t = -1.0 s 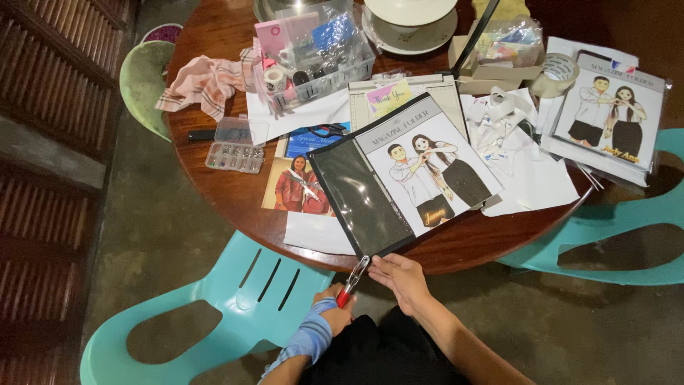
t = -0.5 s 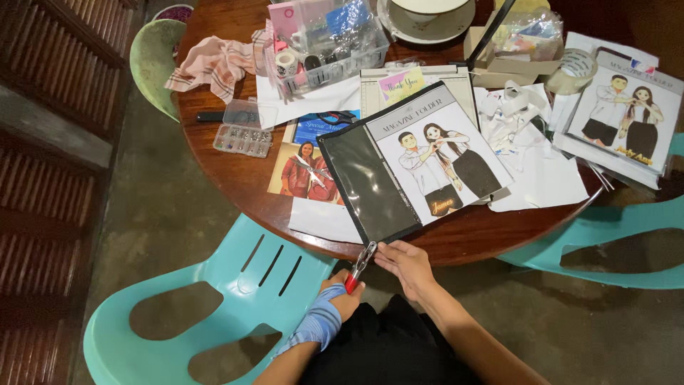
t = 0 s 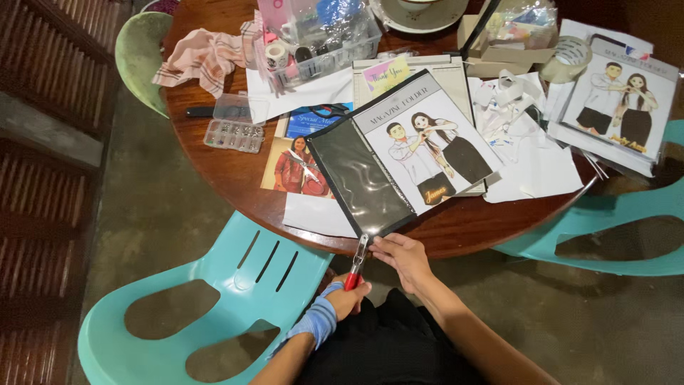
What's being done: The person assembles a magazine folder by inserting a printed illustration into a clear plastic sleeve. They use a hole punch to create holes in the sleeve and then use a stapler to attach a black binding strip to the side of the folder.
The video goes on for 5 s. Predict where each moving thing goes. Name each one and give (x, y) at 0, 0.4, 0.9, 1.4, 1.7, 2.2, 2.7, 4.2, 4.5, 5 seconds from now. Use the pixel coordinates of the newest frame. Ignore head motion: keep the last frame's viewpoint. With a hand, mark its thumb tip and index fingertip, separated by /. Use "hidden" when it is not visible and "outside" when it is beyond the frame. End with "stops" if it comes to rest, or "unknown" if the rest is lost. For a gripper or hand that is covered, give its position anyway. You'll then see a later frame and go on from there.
red-handled punch pliers: (357, 263) (359, 263) (321, 268) (311, 209) (320, 194) (330, 198) (336, 198) (335, 188) (320, 189) (268, 176)
black-edged illustrated magazine folder: (401, 153) (403, 153) (398, 158) (387, 148) (384, 144) (393, 134) (388, 136) (386, 138) (382, 142) (380, 160)
left hand: (372, 284)/(365, 291) (365, 280)/(355, 280) (325, 290)/(320, 276) (297, 223)/(300, 190) (306, 207)/(312, 187) (309, 211)/(316, 195) (325, 217)/(326, 210) (315, 199)/(326, 185) (308, 206)/(316, 175) (276, 191)/(249, 170)
right hand: (378, 239)/(375, 242) (379, 239)/(376, 243) (394, 255)/(397, 238) (365, 211)/(363, 205) (361, 197)/(361, 196) (367, 191)/(364, 193) (370, 185)/(370, 193) (374, 185)/(380, 199) (374, 215)/(378, 218) (381, 252)/(379, 242)

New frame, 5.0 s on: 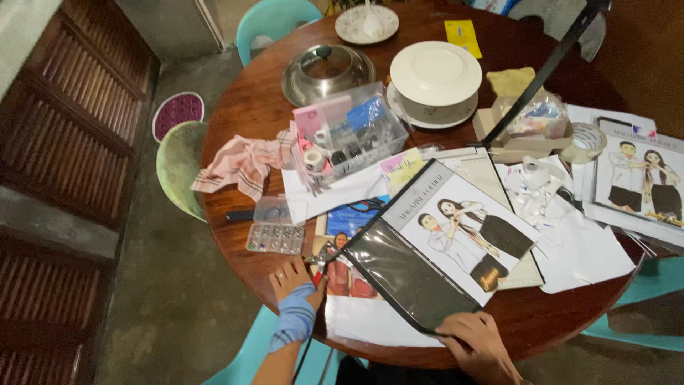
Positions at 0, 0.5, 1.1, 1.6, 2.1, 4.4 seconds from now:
red-handled punch pliers: (320, 265) (346, 312) (317, 294) (308, 271) (300, 281) (300, 281)
black-edged illustrated magazine folder: (436, 246) (429, 251) (429, 251) (428, 264) (470, 234) (396, 263)
left hand: (325, 279)/(298, 259) (334, 307)/(328, 288) (320, 311)/(298, 277) (312, 294)/(291, 263) (327, 272)/(378, 295) unknown
right hand: (446, 342)/(443, 330) (360, 330)/(355, 277) (414, 306)/(417, 265) (492, 252)/(532, 238) (586, 225)/(576, 209) (449, 312)/(460, 261)

